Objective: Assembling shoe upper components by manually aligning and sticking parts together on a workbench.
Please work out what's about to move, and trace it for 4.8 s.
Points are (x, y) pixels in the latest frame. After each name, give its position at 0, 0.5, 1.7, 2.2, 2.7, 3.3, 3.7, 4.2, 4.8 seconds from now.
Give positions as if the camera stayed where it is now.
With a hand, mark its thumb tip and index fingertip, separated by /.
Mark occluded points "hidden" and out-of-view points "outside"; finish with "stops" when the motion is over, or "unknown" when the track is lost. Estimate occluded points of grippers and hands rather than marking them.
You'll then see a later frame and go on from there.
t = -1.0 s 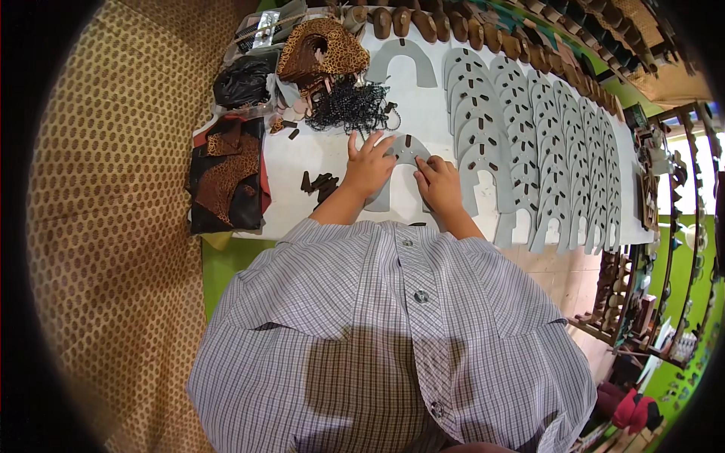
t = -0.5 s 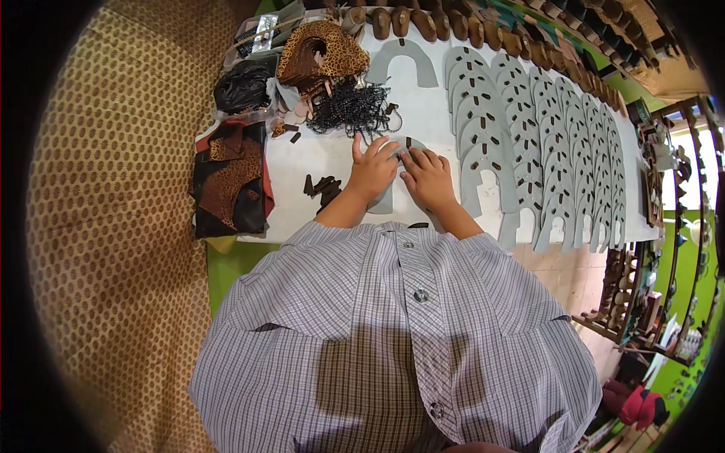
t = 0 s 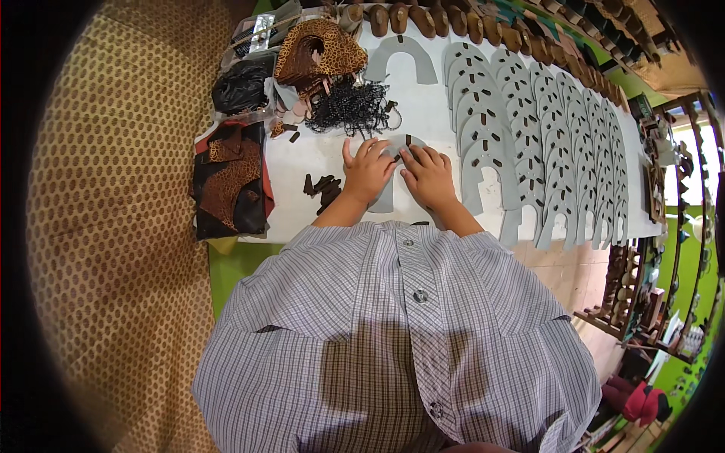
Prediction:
grey U-shaped shoe upper: (404, 148) (406, 151) (414, 152) (501, 191) (512, 191) (503, 186) (500, 187) (500, 189) (484, 174)
left hand: (393, 166)/(389, 161) (395, 185)/(392, 156) (379, 209)/(380, 205) (443, 181)/(438, 180) (463, 229)/(463, 225) (468, 194)/(457, 195) (457, 190)/(449, 189) (448, 198)/(441, 190) (409, 160)/(399, 139)
right hand: (406, 172)/(406, 151) (411, 183)/(418, 157) (440, 211)/(436, 201) (517, 195)/(515, 185) (521, 226)/(518, 219) (502, 196)/(506, 186) (501, 190)/(506, 179) (493, 193)/(494, 182) (450, 168)/(451, 153)

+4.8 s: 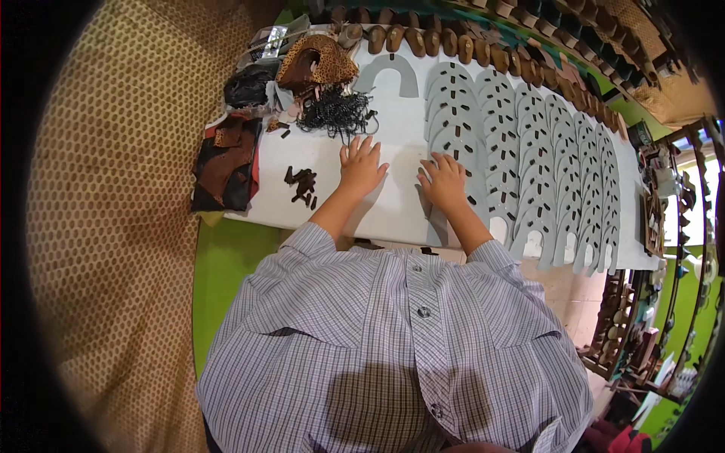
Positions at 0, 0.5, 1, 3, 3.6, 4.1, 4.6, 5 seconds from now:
grey U-shaped shoe upper: (390, 63) (390, 63) (390, 63) (382, 167) stops
small dark brown strip: hidden hidden hidden hidden (316, 188) (366, 174) (398, 176) (396, 175)
left hand: (385, 166)/(378, 147) (381, 115)/(372, 103) (385, 103)/(372, 92) (364, 224)/(361, 197) (327, 229)/(326, 226) (338, 211)/(337, 207) (375, 173)/(372, 155) (381, 170)/(377, 152)
right hand: (422, 177)/(425, 163) (401, 128)/(409, 113) (400, 113)/(415, 98) (388, 212)/(398, 193) (317, 187)/(322, 183) (363, 178)/(366, 174) (400, 176)/(404, 175) (397, 176)/(402, 177)

